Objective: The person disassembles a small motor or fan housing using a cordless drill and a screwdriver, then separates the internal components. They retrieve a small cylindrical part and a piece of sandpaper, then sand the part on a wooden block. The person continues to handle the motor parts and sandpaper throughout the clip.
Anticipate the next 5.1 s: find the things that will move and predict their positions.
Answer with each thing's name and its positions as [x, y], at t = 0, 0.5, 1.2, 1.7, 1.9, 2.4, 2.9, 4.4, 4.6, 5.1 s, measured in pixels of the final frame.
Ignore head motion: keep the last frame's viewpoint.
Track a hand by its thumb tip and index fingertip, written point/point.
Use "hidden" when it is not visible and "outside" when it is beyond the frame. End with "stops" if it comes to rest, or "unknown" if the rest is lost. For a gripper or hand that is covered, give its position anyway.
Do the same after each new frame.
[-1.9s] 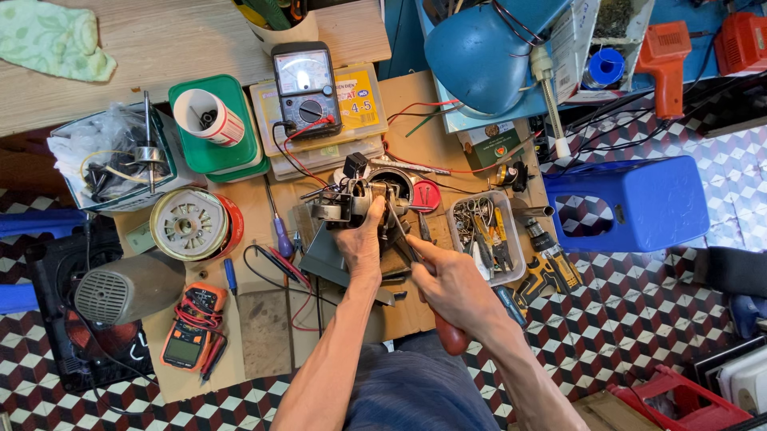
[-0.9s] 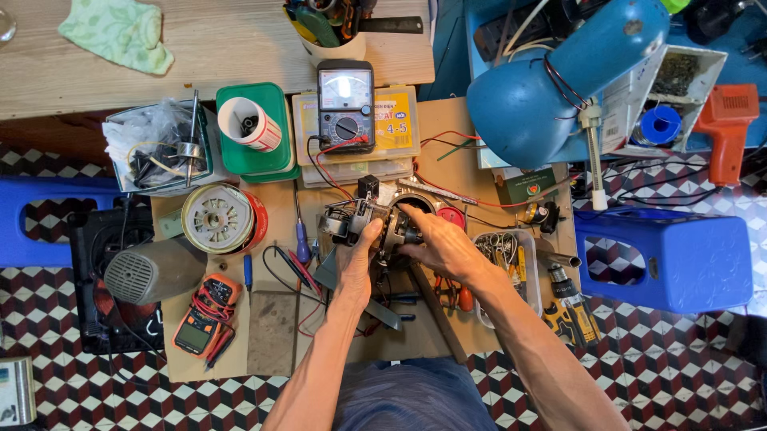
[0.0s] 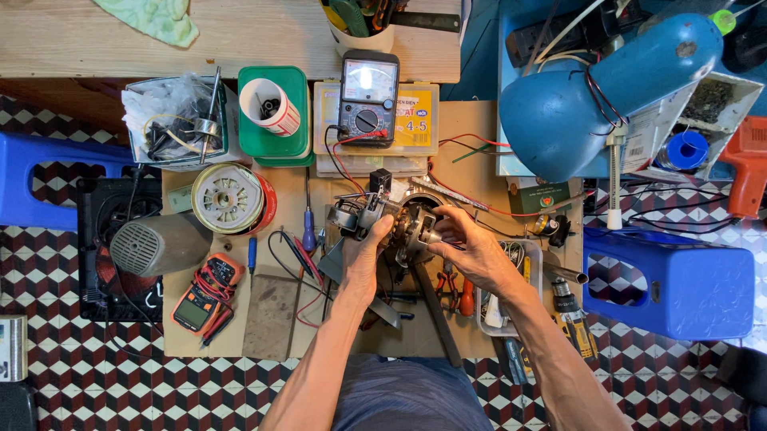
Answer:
fan motor with shaft and grey stand: [374, 219] [371, 224] [352, 228] [353, 229] [346, 228] [333, 229] [334, 228] [355, 231] stops
metal motor end cover: [416, 231] [412, 233] [370, 233] [388, 232] [454, 229] [490, 256] [466, 263] hidden [444, 268] [444, 268]
left hand: [388, 223]/[383, 215] [373, 223]/[384, 225] [335, 226]/[363, 217] [334, 226]/[358, 218] [327, 225]/[349, 218] [315, 225]/[333, 217] [315, 224]/[329, 217] [341, 229]/[355, 230] stops
right hand: [433, 250]/[436, 211] [430, 243]/[438, 215] [383, 245]/[394, 214] [409, 249]/[423, 215] [476, 239]/[485, 213] [503, 257]/[494, 248] [478, 263]/[468, 258] [428, 253]/[435, 236] [371, 250]/[374, 232] [366, 246]/[369, 232]

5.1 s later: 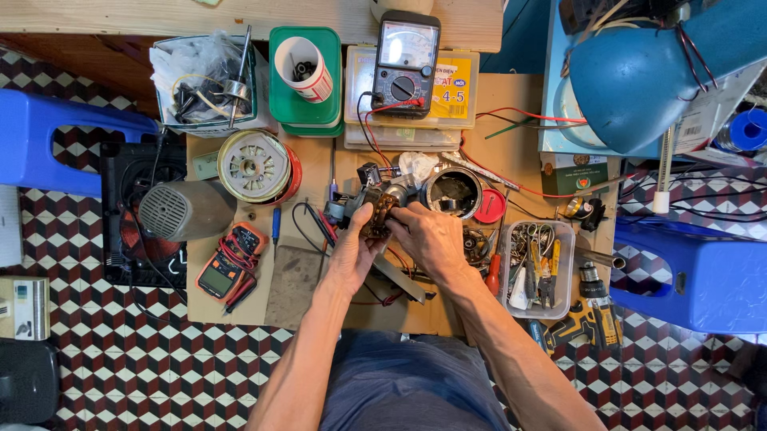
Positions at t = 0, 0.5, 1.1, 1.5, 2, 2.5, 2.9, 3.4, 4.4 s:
fan motor with shaft and grey stand: [379, 212] [379, 210] [378, 209] [376, 210] [375, 212] [377, 214] [445, 217] [459, 206] [444, 204]
round metal ring housing: [453, 193] [453, 193] [453, 193] [453, 193] [453, 193] [453, 193] [481, 207] hidden hidden
left hand: [365, 210]/[377, 211] [365, 208]/[376, 210] [367, 207]/[380, 210] [368, 209]/[381, 210] [366, 209]/[383, 211] [357, 207]/[383, 204] [437, 208]/[453, 210] [473, 209]/[473, 216] [458, 208]/[452, 207]
right hand: [390, 225]/[392, 210] [387, 226]/[392, 212] [391, 224]/[405, 220] [392, 225]/[398, 217] [387, 225]/[397, 218] [502, 216]/[497, 204] [489, 256]/[512, 209] [472, 243]/[489, 196] [462, 195]/[453, 195]

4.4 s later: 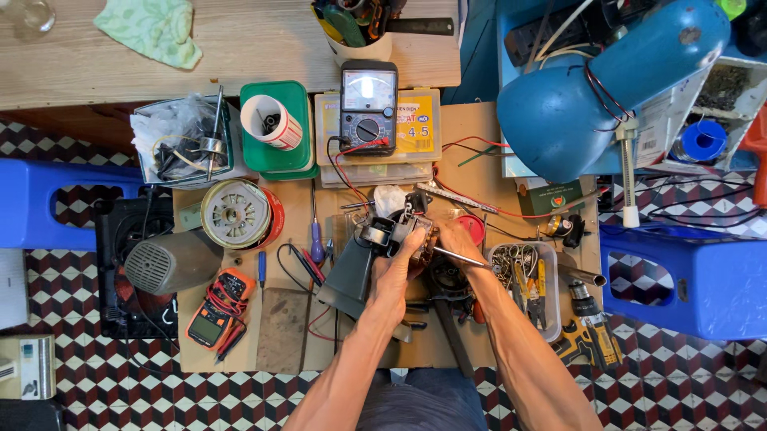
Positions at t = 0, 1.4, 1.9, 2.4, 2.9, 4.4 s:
fan motor with shaft and grey stand: [407, 235] [394, 252] [408, 251] [398, 250] stops
left hand: [418, 238]/[419, 236] [428, 278]/[381, 239] [426, 266]/[400, 233] [424, 266]/[397, 236] [457, 299]/[406, 232] [460, 283]/[406, 235]
right hand: [433, 222]/[426, 221] [444, 266]/[442, 253] [428, 260]/[424, 248] [423, 258]/[428, 257] [419, 247]/[416, 246] [430, 253]/[432, 267]

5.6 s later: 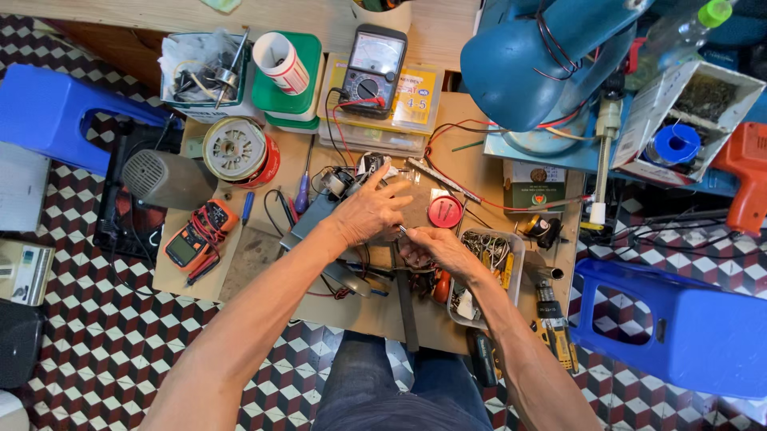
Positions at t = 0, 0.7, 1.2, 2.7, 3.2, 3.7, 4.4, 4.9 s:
fan motor with shaft and grey stand: [366, 200] [349, 192] [372, 197] [372, 203] [364, 187] [362, 194] stops
small cylindrical bushing: hidden hidden [445, 232] [420, 249] [443, 219] [461, 163] [475, 144] [474, 143]
left hand: [392, 223]/[394, 219] [375, 214]/[373, 206] [392, 221]/[389, 224] [371, 227]/[345, 154] [367, 170]/[348, 134] [454, 170]/[460, 156] [467, 150]/[474, 139] [465, 153]/[469, 138]
right hand: [414, 230]/[405, 247] [465, 271]/[467, 261] [455, 239]/[443, 231] [433, 247]/[430, 244] [455, 223]/[451, 219] [476, 171]/[470, 162] [488, 154]/[482, 149] [486, 154]/[481, 147]

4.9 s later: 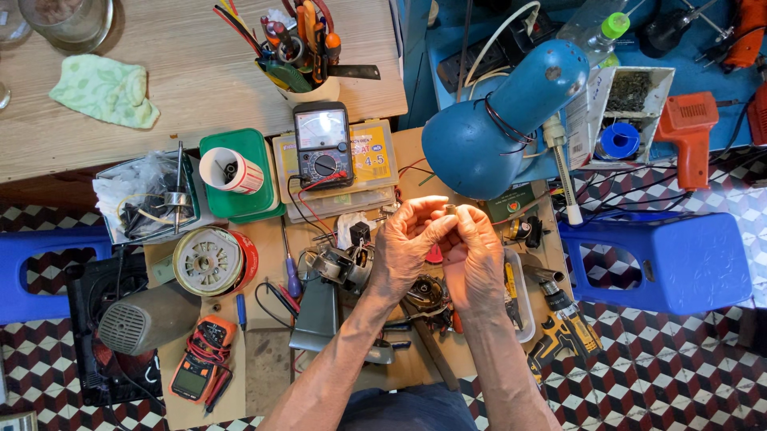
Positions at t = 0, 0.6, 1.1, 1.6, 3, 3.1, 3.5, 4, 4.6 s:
small cylindrical bushing: [451, 208] [450, 210] [449, 211] [442, 212] [419, 236] [405, 245] [413, 272] [420, 297] hidden
left hand: [448, 224]/[443, 203] [448, 222]/[445, 209] [448, 224]/[444, 209] [443, 221]/[434, 213] [422, 247]/[413, 215] [411, 257]/[397, 226] [325, 293]/[333, 275] [283, 262]/[293, 238] [273, 178]/[215, 161]
right hand: [466, 216]/[458, 209] [465, 217]/[455, 210] [464, 217]/[450, 210] [464, 219]/[459, 213] [438, 233]/[434, 224] [428, 239]/[425, 229] [426, 278]/[422, 270] [431, 303]/[429, 290] [425, 315]/[426, 298]

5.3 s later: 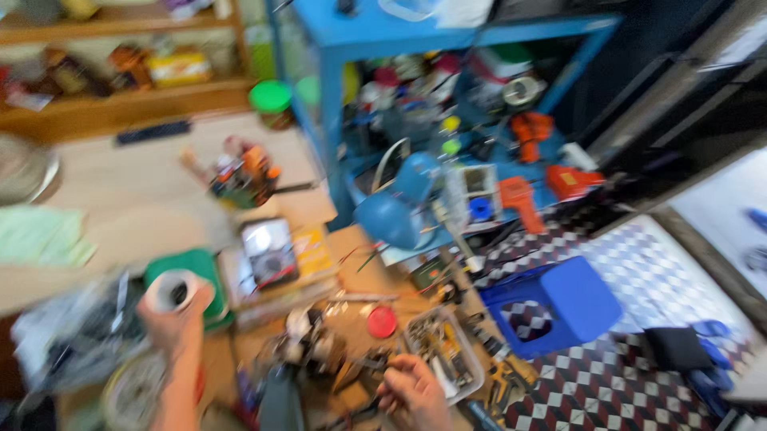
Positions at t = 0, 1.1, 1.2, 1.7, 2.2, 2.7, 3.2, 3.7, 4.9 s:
white and red cup of parts: [175, 293] [205, 358] stops
green plastic container lid: [192, 281] [192, 281] [192, 281] [189, 270] [193, 275] [207, 277] [195, 274] [198, 272] [203, 273]
left hand: [205, 282]/[162, 282] [168, 322]/[145, 322] [168, 309]/[160, 311] [165, 299]/[162, 293] [171, 307]/[170, 299] [184, 257]/[180, 256] [171, 248]/[169, 239] [185, 286]/[166, 259] [182, 290]/[177, 282]
right hand: [393, 375]/[394, 362] [236, 325]/[233, 329] [225, 303]/[224, 306] [219, 276]/[226, 277] [223, 280]/[229, 282] [213, 293]/[221, 289] [219, 289]/[228, 291] [228, 279]/[231, 283] [227, 279]/[232, 282]

